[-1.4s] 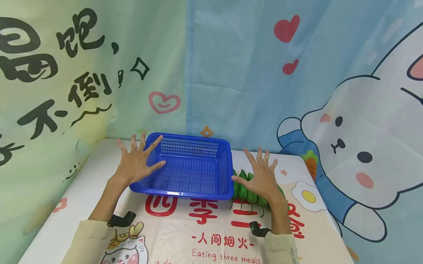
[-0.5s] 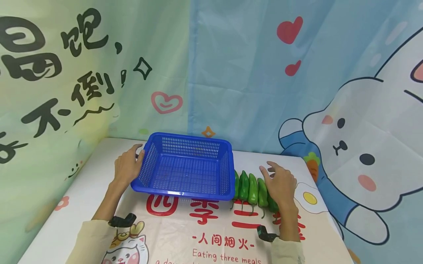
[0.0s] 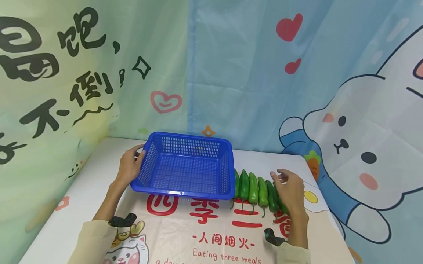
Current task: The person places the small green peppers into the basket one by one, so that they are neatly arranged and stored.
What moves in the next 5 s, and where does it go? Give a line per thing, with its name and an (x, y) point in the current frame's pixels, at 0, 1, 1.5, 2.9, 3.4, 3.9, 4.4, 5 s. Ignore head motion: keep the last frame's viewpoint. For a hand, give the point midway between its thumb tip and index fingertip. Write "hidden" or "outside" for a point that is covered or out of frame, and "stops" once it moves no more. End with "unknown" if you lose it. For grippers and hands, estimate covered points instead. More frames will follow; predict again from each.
small green pepper: (282, 203) (282, 203) (282, 203) (281, 196) (281, 195) (282, 195) (283, 194) (285, 192)
right hand: (278, 170) (287, 182) (288, 185) (284, 191) (285, 191) (285, 190) (287, 190) (290, 186)

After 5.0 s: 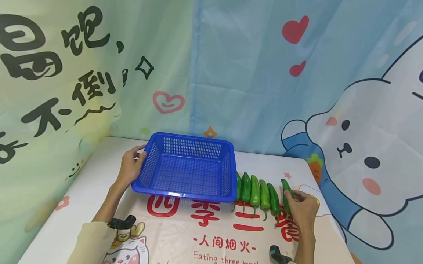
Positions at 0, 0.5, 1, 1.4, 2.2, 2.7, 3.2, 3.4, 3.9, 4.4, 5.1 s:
small green pepper: (288, 195) (287, 192) (281, 188) (274, 186) (265, 182) (261, 180) (257, 179) (255, 178) (253, 177) (250, 176) (246, 174)
right hand: (292, 189) (292, 186) (288, 180) (282, 179) (274, 175) (270, 174) (266, 173) (265, 172) (262, 171) (260, 170) (255, 168)

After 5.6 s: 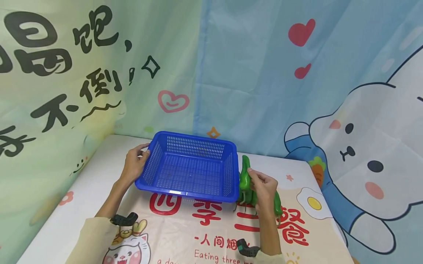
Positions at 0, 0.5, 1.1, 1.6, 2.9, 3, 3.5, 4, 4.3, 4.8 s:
small green pepper: (245, 174) (242, 173) (235, 171) (231, 167) (217, 163) (215, 163) (211, 163) (205, 162) (199, 162) (191, 161)
right hand: (255, 168) (251, 167) (245, 165) (240, 162) (226, 157) (225, 157) (220, 157) (214, 157) (208, 157) (199, 156)

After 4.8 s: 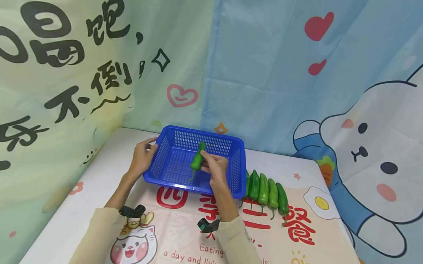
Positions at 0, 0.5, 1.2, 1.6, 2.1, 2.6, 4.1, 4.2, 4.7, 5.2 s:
small green pepper: (198, 157) (192, 157) (183, 157) (178, 157) (174, 155) (167, 159) (168, 162) stops
right hand: (207, 152) (202, 152) (193, 153) (188, 152) (185, 150) (180, 151) (186, 153) (188, 153) (198, 150) (205, 149)

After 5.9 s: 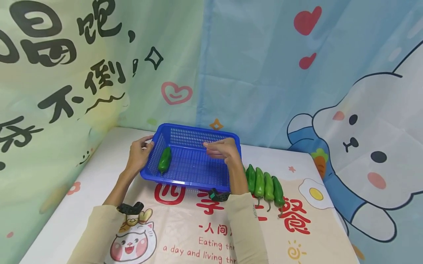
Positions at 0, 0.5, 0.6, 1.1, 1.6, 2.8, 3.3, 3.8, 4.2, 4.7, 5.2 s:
right hand: (212, 143) (228, 143) (232, 143) (251, 150) (267, 158) (289, 182) (283, 183) stops

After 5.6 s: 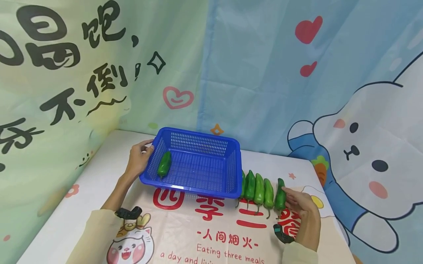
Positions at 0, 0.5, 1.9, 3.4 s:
small green pepper: (280, 195) (280, 192) (272, 184) (256, 169)
right hand: (287, 187) (285, 184) (279, 177) (263, 162)

